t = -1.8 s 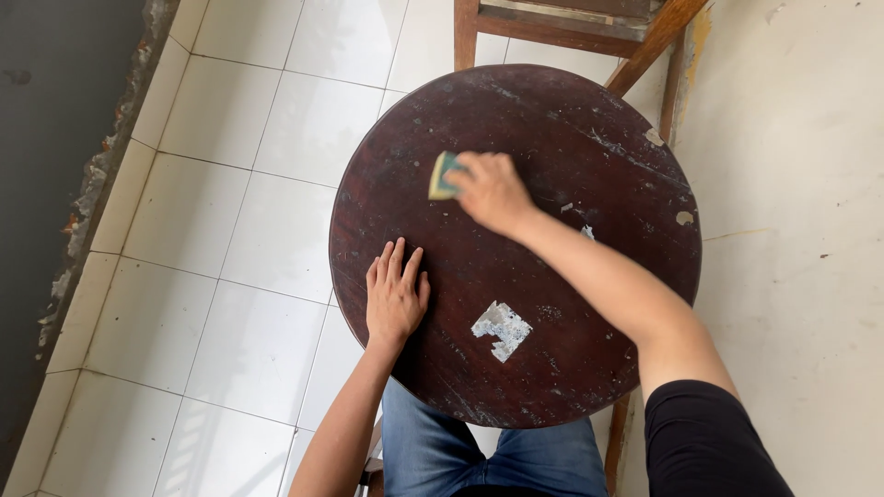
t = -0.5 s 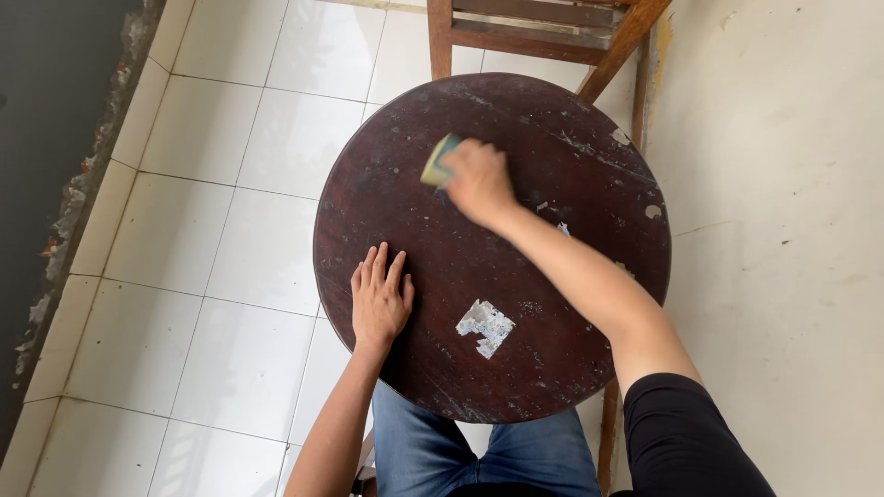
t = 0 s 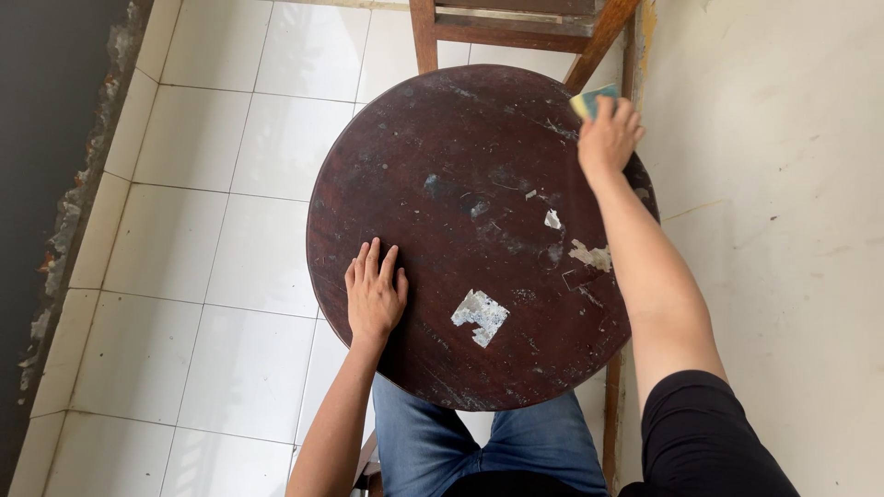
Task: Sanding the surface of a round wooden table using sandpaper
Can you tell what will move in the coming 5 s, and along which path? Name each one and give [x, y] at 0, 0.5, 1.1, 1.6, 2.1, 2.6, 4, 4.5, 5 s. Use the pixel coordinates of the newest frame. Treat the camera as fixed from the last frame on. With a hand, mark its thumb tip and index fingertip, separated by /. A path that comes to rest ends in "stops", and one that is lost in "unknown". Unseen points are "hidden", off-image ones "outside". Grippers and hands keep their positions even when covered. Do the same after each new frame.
green and yellow sanding sponge: [595, 105] [519, 177] [472, 228] [600, 196] [635, 251] [461, 360] [393, 245] [514, 76] [345, 149]
left hand: [400, 272]/[394, 249] [399, 270]/[394, 249] [397, 272]/[392, 251] [397, 271]/[391, 249] [398, 286]/[392, 265] [351, 327]/[340, 312] [413, 331]/[407, 321] stops
right hand: [580, 122]/[594, 104] [525, 196]/[524, 178] [479, 239]/[472, 222] [595, 216]/[603, 203] [623, 267]/[632, 255] [470, 372]/[462, 352] [403, 257]/[392, 238] [503, 87]/[513, 71] [357, 162]/[343, 143]

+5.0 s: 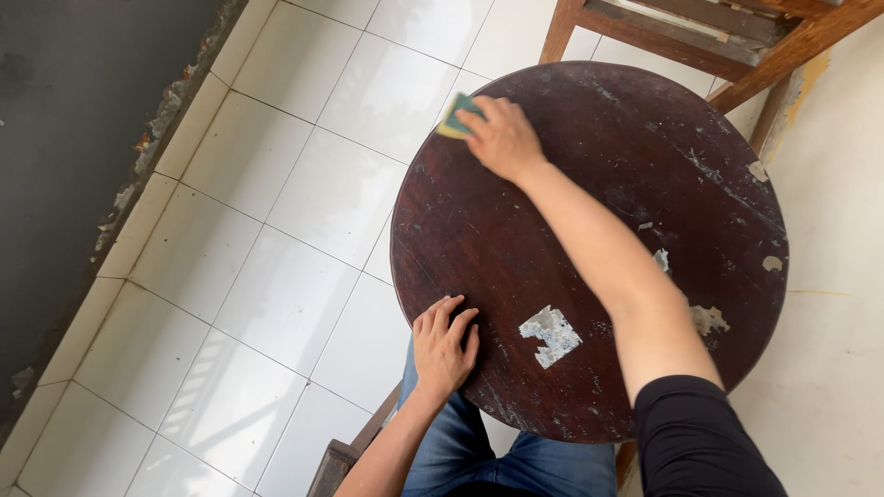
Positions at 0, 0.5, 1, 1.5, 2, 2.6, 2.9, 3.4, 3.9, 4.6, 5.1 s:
green and yellow sanding sponge: [461, 117] [618, 67] [642, 79] [516, 92] [727, 145] [706, 202] [650, 206] [780, 260] [589, 390] [537, 407] [543, 389]
right hand: [468, 134]/[462, 111] [610, 83]/[618, 69] [636, 96]/[641, 77] [520, 111]/[524, 91] [712, 161]/[727, 149] [701, 224]/[706, 211] [646, 228]/[654, 215] [756, 276]/[776, 257] [594, 405]/[591, 390] [547, 422]/[542, 404] [556, 410]/[555, 386]

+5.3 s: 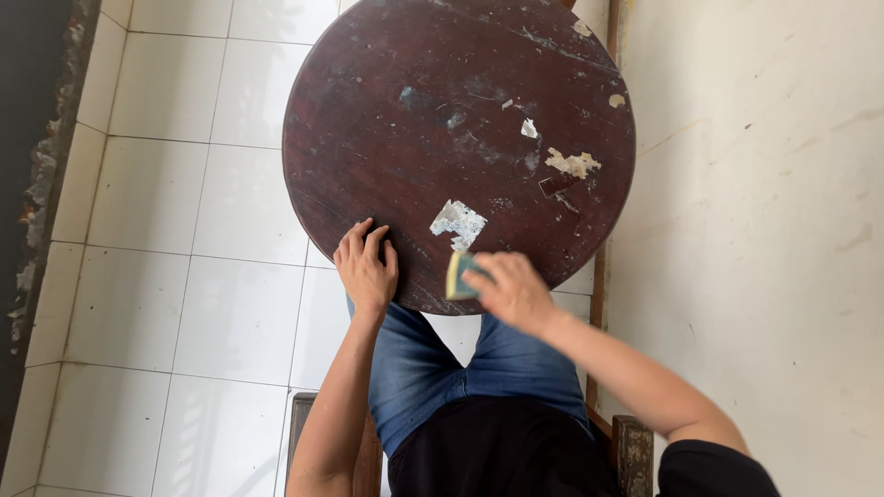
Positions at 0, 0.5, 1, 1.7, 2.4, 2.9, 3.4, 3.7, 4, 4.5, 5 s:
green and yellow sanding sponge: [464, 275] [507, 160] [559, 63] [536, 26] outside [350, 142] [429, 200] [410, 133] [470, 121] [384, 40] [484, 22]
left hand: [386, 243]/[385, 230] [387, 243]/[387, 232] [387, 243]/[388, 231] [387, 242]/[389, 229] [389, 239]/[390, 227] [390, 242]/[390, 230] [438, 225]/[443, 196] [415, 151]/[422, 127] [467, 142]/[479, 114] [388, 57]/[399, 34] [474, 33]/[492, 21]
right hand: [483, 288]/[467, 268] [515, 180]/[513, 166] [549, 85]/[560, 62] [533, 48]/[532, 24] [476, 14]/outside [366, 159]/[348, 138] [480, 164]/[474, 134] [531, 141]/[531, 118] [536, 137]/[541, 114] stops

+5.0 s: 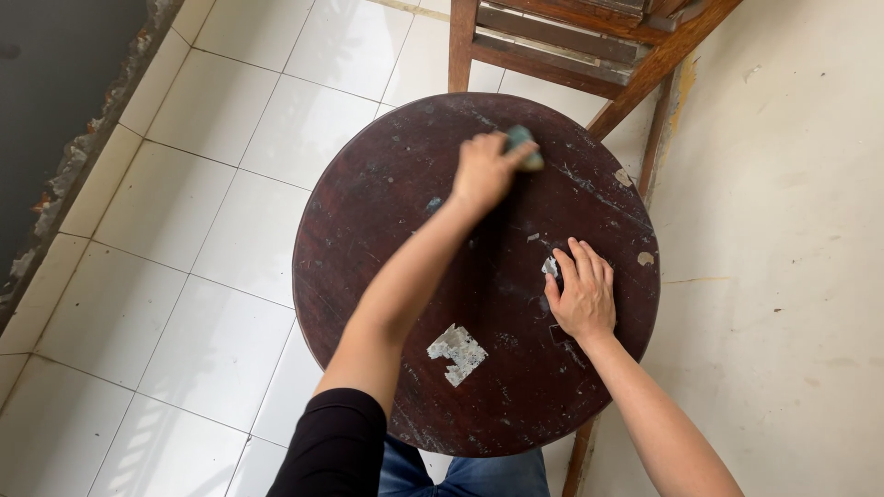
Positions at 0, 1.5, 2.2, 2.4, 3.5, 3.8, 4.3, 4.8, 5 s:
green and yellow sanding sponge: [522, 148] [596, 167] [545, 158] [536, 172] [380, 140] [498, 193] [371, 144] [464, 188] [341, 150]
left hand: [510, 155]/[530, 149] [584, 176]/[604, 164] [543, 179]/[548, 155] [532, 186]/[540, 168] [386, 155]/[385, 134] [494, 211]/[500, 192] [381, 159]/[379, 139] [459, 198]/[468, 187] [352, 162]/[348, 142]

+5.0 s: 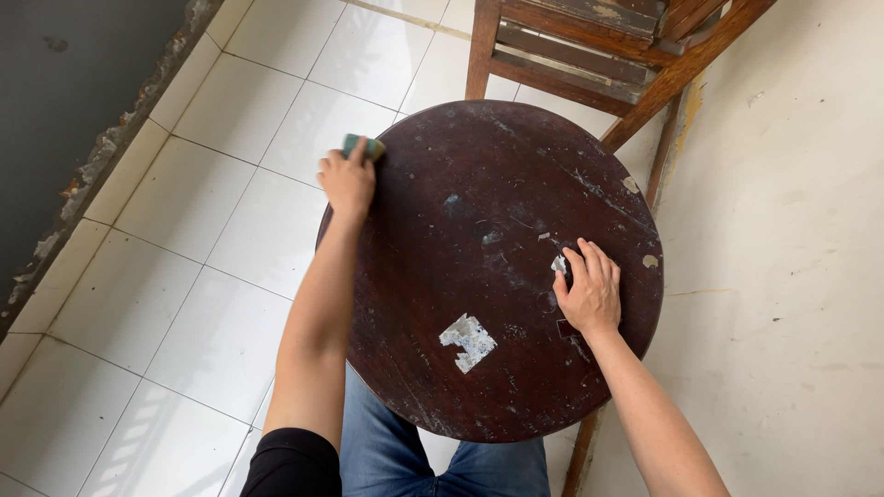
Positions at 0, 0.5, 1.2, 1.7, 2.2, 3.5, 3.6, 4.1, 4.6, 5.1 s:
green and yellow sanding sponge: [363, 149] [526, 233] [493, 221] [349, 172] [521, 254] [368, 196] [437, 226] [332, 181] [521, 252] [384, 147]
left hand: [373, 161]/[370, 142] [520, 246]/[530, 228] [489, 236]/[494, 219] [360, 187]/[357, 168] [513, 266]/[525, 253] [375, 213]/[376, 194] [433, 243]/[440, 226] [344, 195]/[342, 176] [518, 264]/[526, 247] [394, 161]/[390, 142]

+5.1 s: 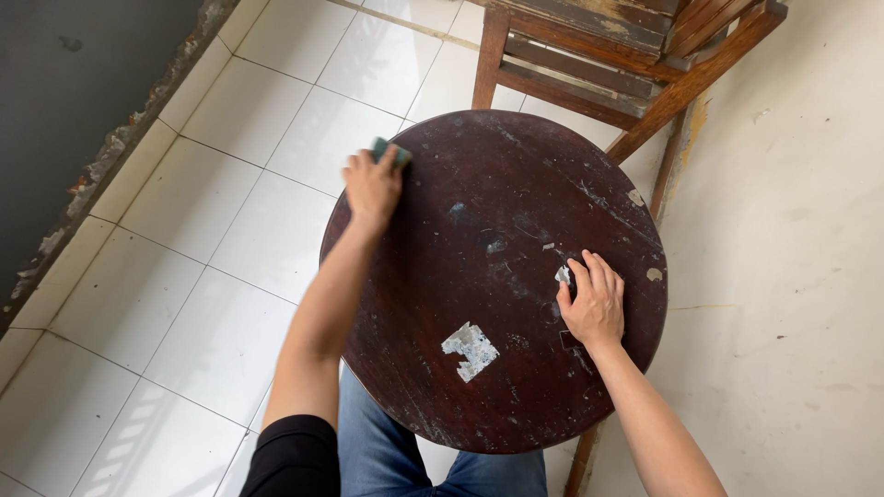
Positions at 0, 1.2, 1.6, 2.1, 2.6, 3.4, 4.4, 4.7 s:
green and yellow sanding sponge: [389, 155] [533, 252] [357, 175] [452, 276] [390, 260] [402, 282] [468, 365] [349, 258]
left hand: [399, 169]/[395, 151] [527, 261]/[536, 247] [363, 187]/[363, 170] [445, 289]/[455, 274] [396, 279]/[397, 260] [405, 303]/[406, 283] [464, 379]/[471, 358] [355, 276]/[357, 256]
right hand: [562, 283]/[570, 262] [562, 283]/[570, 263] [562, 282]/[570, 262] [567, 297]/[572, 277] [575, 334]/[581, 312] stops

